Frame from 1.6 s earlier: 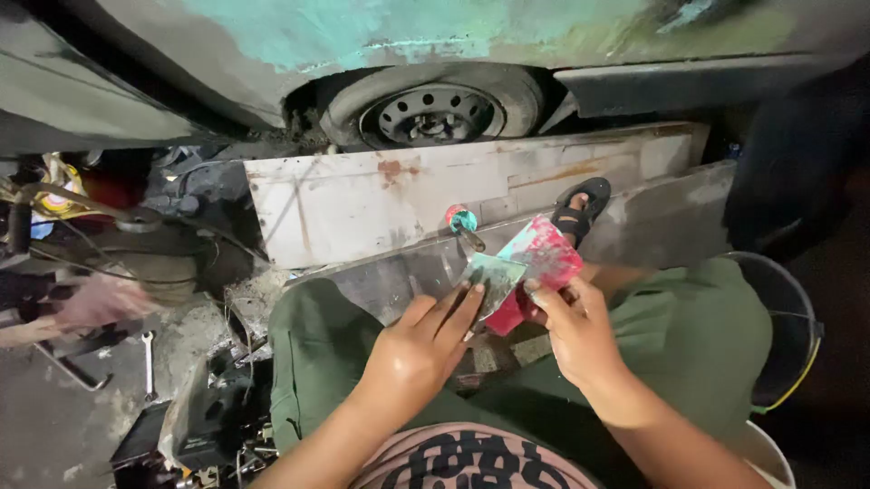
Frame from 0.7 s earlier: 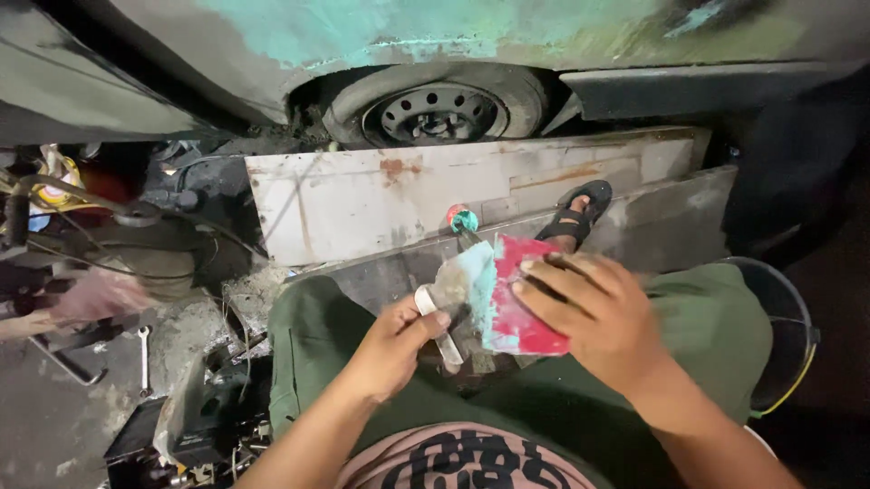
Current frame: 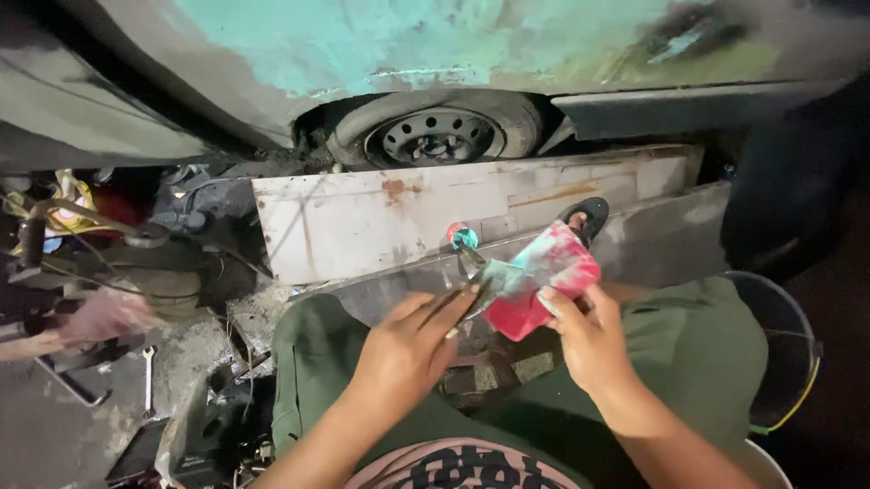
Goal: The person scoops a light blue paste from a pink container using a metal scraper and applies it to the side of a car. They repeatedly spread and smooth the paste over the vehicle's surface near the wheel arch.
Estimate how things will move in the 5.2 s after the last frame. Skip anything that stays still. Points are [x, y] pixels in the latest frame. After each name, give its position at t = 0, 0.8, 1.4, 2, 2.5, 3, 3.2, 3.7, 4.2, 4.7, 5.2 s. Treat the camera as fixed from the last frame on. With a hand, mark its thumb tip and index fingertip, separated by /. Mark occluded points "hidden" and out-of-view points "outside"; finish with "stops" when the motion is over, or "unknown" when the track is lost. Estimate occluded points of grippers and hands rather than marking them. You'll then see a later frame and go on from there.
metal scraper with pale grip: [491, 287] [423, 268] [334, 139] [456, 261] [457, 301] [434, 263] [372, 213] [316, 34] outside [272, 94] [347, 287]
red plastic spreader: [542, 280] [594, 242] [572, 214] [532, 233] [527, 282] [536, 269] [541, 257] [533, 250] [524, 246] [518, 250] [339, 18]
left hand: [448, 330]/[470, 291] [411, 297]/[399, 311] [328, 165]/[331, 173] [419, 265]/[422, 263] [433, 319]/[451, 289] [403, 296]/[416, 271] [342, 239]/[331, 245] [288, 30]/[316, 39] outside [246, 105]/[289, 113] [348, 294]/[359, 296]
right hand: [547, 291]/[549, 293] [607, 256]/[620, 267] [582, 225]/[586, 225] [538, 248]/[522, 222] [524, 304]/[517, 273] [572, 296]/[531, 257] [552, 271]/[543, 254] [538, 262]/[534, 251] [538, 260]/[525, 238] [522, 258]/[524, 254] [339, 3]/[345, 14]

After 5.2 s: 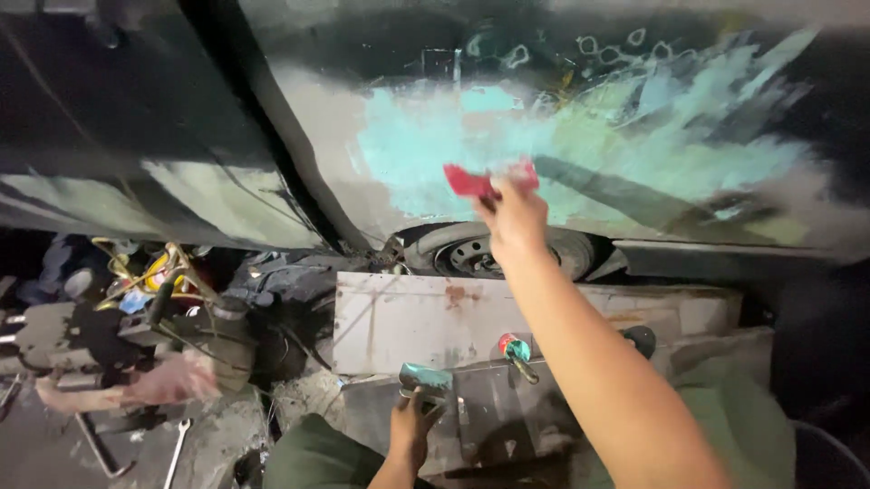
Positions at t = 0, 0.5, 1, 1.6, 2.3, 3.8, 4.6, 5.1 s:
metal scraper with pale grip: [424, 382] [433, 367] [446, 374] [445, 370] [450, 370] [454, 361] [532, 401] [541, 392]
red plastic spreader: [489, 181] [509, 105] [459, 84] [482, 212] [544, 111] [561, 309] [598, 366] [608, 381]
left hand: [425, 388]/[434, 392] [426, 375]/[421, 380] [443, 382]/[451, 391] [436, 376]/[441, 376] [442, 376]/[453, 380] [433, 370]/[437, 364] [507, 409]/[507, 423] [514, 403]/[518, 407]
right hand: [493, 173]/[493, 179] [512, 87]/[509, 96] [490, 95]/[474, 68] [494, 225]/[480, 209] [545, 93]/[558, 99] [557, 314]/[560, 310] [607, 380]/[600, 371] [616, 390]/[606, 374]

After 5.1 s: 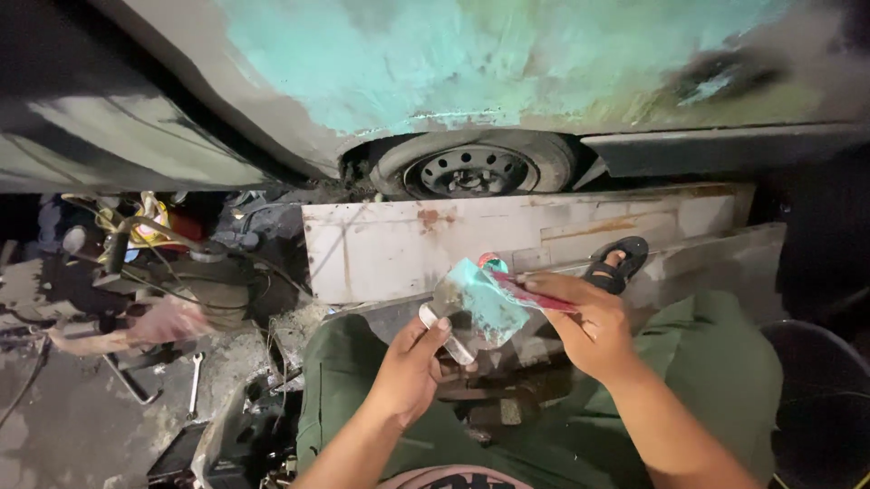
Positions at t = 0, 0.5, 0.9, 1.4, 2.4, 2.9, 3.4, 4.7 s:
metal scraper with pale grip: [474, 310] [456, 304] [434, 285] [446, 285] [438, 303] [438, 313] [426, 281] [450, 308]
red plastic spreader: [536, 293] [510, 288] [512, 279] [499, 273] [522, 268] [492, 303] [518, 277] [536, 266]
left hand: [443, 323]/[451, 327] [436, 315]/[440, 318] [409, 311]/[422, 296] [432, 315]/[428, 302] [426, 328]/[420, 349] [410, 321]/[421, 305] [406, 318]/[393, 345] [432, 332]/[421, 350]
right hand: [544, 303]/[533, 287] [536, 299]/[506, 289] [530, 293]/[507, 267] [509, 275]/[512, 266] [540, 280]/[533, 268] [513, 308]/[489, 303] [532, 288]/[528, 273] [545, 278]/[551, 261]

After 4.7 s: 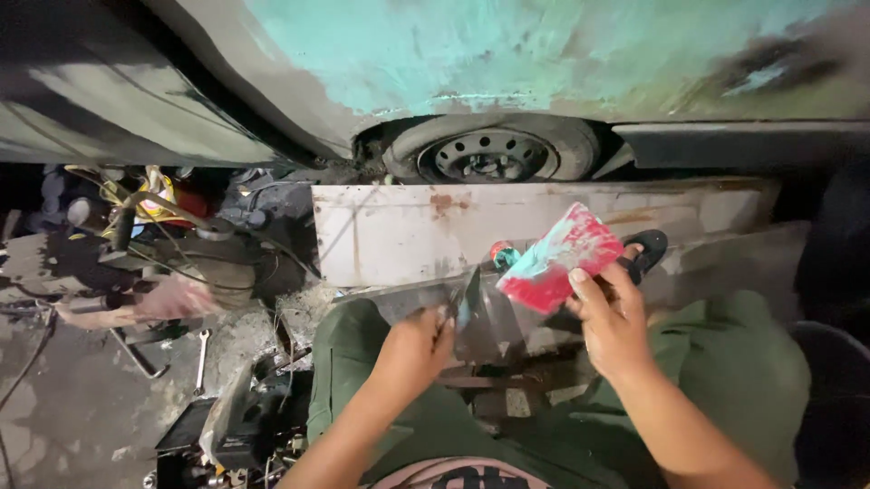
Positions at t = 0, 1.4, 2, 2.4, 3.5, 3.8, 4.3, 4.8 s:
metal scraper with pale grip: [466, 299] [491, 291] [470, 276] [455, 295] [480, 303] [490, 287] [470, 297] [465, 308]
red plastic spreader: [560, 259] [536, 278] [516, 280] [555, 258] [527, 282] [536, 282] [561, 267] [535, 292]
left hand: [447, 323]/[435, 341] [450, 336]/[482, 295] [435, 319]/[460, 286] [442, 324]/[438, 346] [465, 327]/[465, 302] [456, 335]/[482, 295] [451, 330]/[448, 338] [441, 318]/[452, 313]
right hand: [569, 273]/[576, 255] [551, 287]/[542, 273] [538, 288]/[529, 282] [560, 269]/[568, 255] [548, 289]/[545, 279] [556, 287]/[549, 280] [573, 279]/[579, 263] [557, 306]/[525, 299]

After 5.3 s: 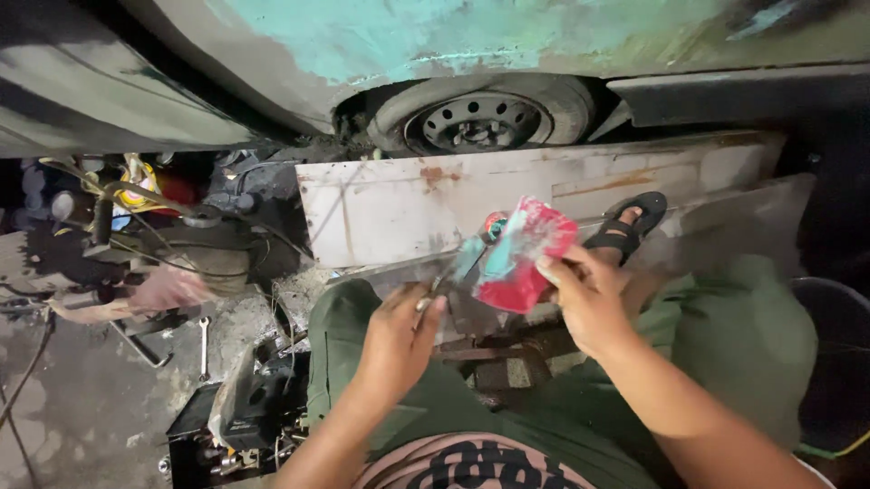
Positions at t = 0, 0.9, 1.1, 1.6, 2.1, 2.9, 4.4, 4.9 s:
metal scraper with pale grip: [457, 268] [468, 260] [461, 274] [457, 297] [445, 267] [490, 276] [443, 277] [508, 272]
red plastic spreader: [525, 255] [523, 257] [531, 245] [513, 287] [559, 243] [538, 257] [560, 251] [547, 258]
left hand: [445, 299]/[440, 293] [442, 302]/[459, 265] [447, 304]/[443, 295] [439, 299]/[442, 301] [422, 306]/[422, 305] [469, 318]/[479, 282] [420, 317]/[404, 344] [475, 319]/[497, 279]
right hand: [533, 261]/[537, 248] [535, 260]/[536, 244] [548, 250]/[543, 237] [538, 294]/[498, 292] [573, 254]/[567, 243] [551, 260]/[540, 253] [575, 265]/[570, 265] [555, 265]/[544, 263]

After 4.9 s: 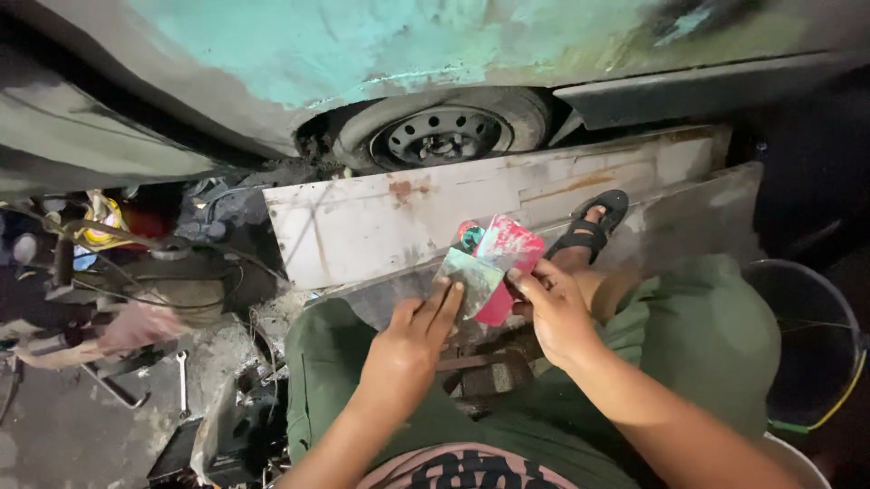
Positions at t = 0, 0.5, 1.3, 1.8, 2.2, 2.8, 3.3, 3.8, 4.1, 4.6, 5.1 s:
metal scraper with pale grip: [468, 281] [454, 287] [429, 292] [462, 273] [467, 269] [459, 294] [442, 298] [532, 191] [654, 69] outside outside
red plastic spreader: [507, 264] [523, 259] [514, 267] [502, 261] [509, 264] [539, 238] [509, 285] [540, 289] [500, 286] [501, 280] [510, 279]
left hand: [440, 329]/[457, 288] [432, 324]/[432, 324] [404, 314]/[415, 308] [435, 316]/[447, 281] [435, 316]/[457, 273] [437, 314]/[437, 313] [419, 310]/[424, 307] [501, 206]/[501, 204] [645, 60]/[618, 79] outside outside
right hand: [514, 270]/[505, 268] [532, 257]/[532, 248] [545, 270]/[519, 261] [517, 267]/[519, 264] [514, 269]/[515, 257] [548, 255]/[548, 244] [530, 293]/[499, 285] [555, 267]/[575, 262] [530, 285]/[531, 289] [533, 288]/[522, 289] [535, 280]/[535, 284]

